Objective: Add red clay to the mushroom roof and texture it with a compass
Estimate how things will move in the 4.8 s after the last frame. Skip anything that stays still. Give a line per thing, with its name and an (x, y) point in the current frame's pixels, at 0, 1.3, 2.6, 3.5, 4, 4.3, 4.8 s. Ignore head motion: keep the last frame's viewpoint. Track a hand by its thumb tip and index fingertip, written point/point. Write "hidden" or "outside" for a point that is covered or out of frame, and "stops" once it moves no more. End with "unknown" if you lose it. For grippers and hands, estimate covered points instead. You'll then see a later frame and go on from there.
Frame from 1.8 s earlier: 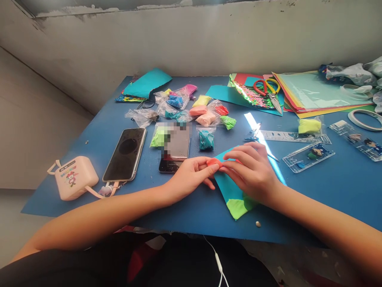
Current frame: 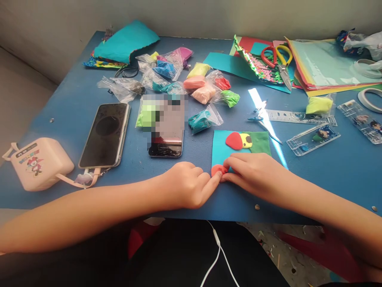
small piece of red clay: (218, 171) (218, 165) (218, 164) (220, 165) (217, 163) stops
left hand: (212, 179)/(219, 177) (217, 167)/(217, 162) (218, 176)/(219, 160) (213, 174)/(223, 158) (216, 182)/(223, 163) (222, 203)/(228, 186) (221, 196)/(223, 178)
right hand: (221, 172)/(230, 175) (229, 172)/(226, 176) (236, 162)/(226, 165) (236, 159)/(231, 165) (234, 159)/(228, 163) (224, 165)/(217, 160) (232, 163)/(214, 159)

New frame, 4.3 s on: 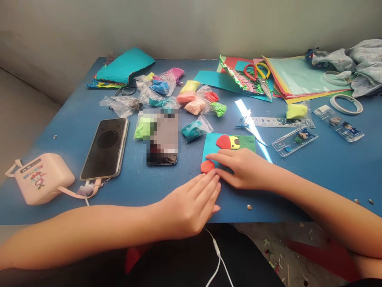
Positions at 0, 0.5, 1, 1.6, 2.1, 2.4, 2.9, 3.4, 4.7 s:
teal card with clay mushroom house picture: (229, 151) (228, 153) (229, 153) (229, 152) (227, 152) (228, 152) (227, 151) (227, 153) (236, 158)
left hand: (215, 204)/(220, 187) (213, 197)/(215, 181) (217, 199)/(214, 180) (208, 179)/(192, 185) (209, 176)/(194, 177) (209, 178)/(196, 176) (200, 183)/(190, 178) (202, 179)/(210, 185) (205, 184)/(219, 191)
right hand: (216, 169)/(210, 164) (223, 166)/(207, 164) (224, 168)/(207, 169) (217, 167)/(218, 169) (218, 166)/(218, 169) (216, 167)/(217, 169) (197, 176)/(211, 167) (198, 176)/(214, 169) (201, 173)/(196, 158)

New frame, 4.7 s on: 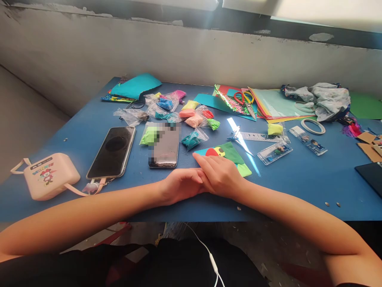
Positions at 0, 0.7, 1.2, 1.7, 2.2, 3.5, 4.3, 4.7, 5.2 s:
teal card with clay mushroom house picture: (226, 159) (214, 157) (211, 161) (217, 169) (222, 193) (218, 173) stops
small piece of red clay: hidden (205, 171) (199, 169) (197, 173) (195, 178) hidden hidden hidden hidden
left hand: (200, 181)/(212, 184) (212, 168)/(210, 175) (219, 175)/(207, 182) (208, 174)/(195, 177) (214, 191)/(196, 183) (210, 172)/(209, 153) (203, 173)/(203, 155) (201, 172)/(201, 152) (202, 173)/(201, 152)
right hand: (198, 172)/(194, 161) (202, 178)/(206, 170) (201, 186)/(200, 166) (211, 161)/(211, 161) (212, 146)/(213, 156) (218, 146)/(218, 148) (221, 146)/(214, 145) (222, 147)/(213, 146) (219, 148)/(214, 149)

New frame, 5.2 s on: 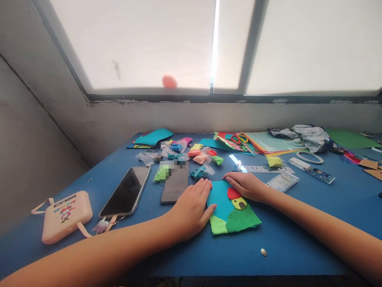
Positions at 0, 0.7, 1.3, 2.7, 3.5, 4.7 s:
teal card with clay mushroom house picture: (231, 206) (234, 216) (230, 214) (217, 210) (226, 213) (227, 214)
small piece of red clay: hidden (210, 197) (207, 193) (204, 181) (207, 185) (207, 187)
left hand: (214, 206)/(211, 185) (209, 201)/(211, 198) (206, 194)/(210, 189) (210, 185)/(208, 181) (215, 188)/(208, 199) (214, 188)/(212, 195)
right hand: (227, 178)/(222, 182) (228, 181)/(225, 186) (229, 183)/(236, 192) (228, 182)/(234, 189) (231, 182)/(240, 190) (234, 183)/(247, 190)

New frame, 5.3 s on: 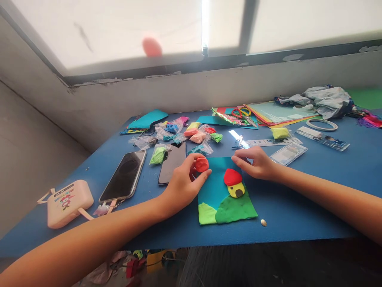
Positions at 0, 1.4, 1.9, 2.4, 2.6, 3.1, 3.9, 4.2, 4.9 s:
teal card with clay mushroom house picture: (224, 191) (229, 203) (229, 204) (233, 206) (236, 209) (233, 202) (230, 197) stops
small piece of red clay: (201, 165) (224, 180) (226, 173) (221, 180) (220, 180) (228, 161) (223, 167) (229, 160) (229, 154)
left hand: (211, 171)/(205, 163) (213, 185)/(217, 190) (214, 184)/(214, 192) (215, 184)/(217, 192) (214, 184)/(215, 193) (213, 175)/(202, 188) (214, 171)/(204, 182) (213, 169)/(204, 181) (211, 168)/(204, 179)
right hand: (232, 159)/(247, 165) (222, 179)/(216, 173) (224, 174)/(219, 170) (219, 184)/(216, 179) (220, 181)/(215, 177) (228, 165)/(223, 159) (225, 170)/(221, 169) (226, 164)/(227, 164) (227, 159)/(227, 156)

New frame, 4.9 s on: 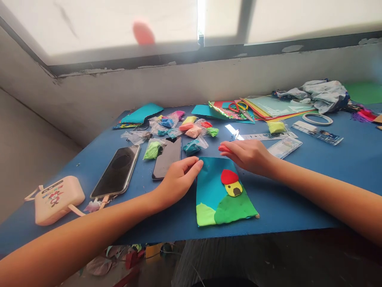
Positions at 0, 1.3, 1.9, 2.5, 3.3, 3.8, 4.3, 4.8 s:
teal card with clay mushroom house picture: (223, 191) (218, 184) stops
small piece of red clay: (224, 148) hidden (228, 159) (227, 161) (224, 168) stops
left hand: (205, 162)/(198, 174) (208, 186)/(223, 176) (210, 185)/(218, 171) (210, 186)/(220, 172) stops
right hand: (222, 154)/(223, 150) (221, 168)/(215, 168) (221, 171)/(219, 167) (221, 164)/(219, 166) (221, 167)/(227, 173) stops

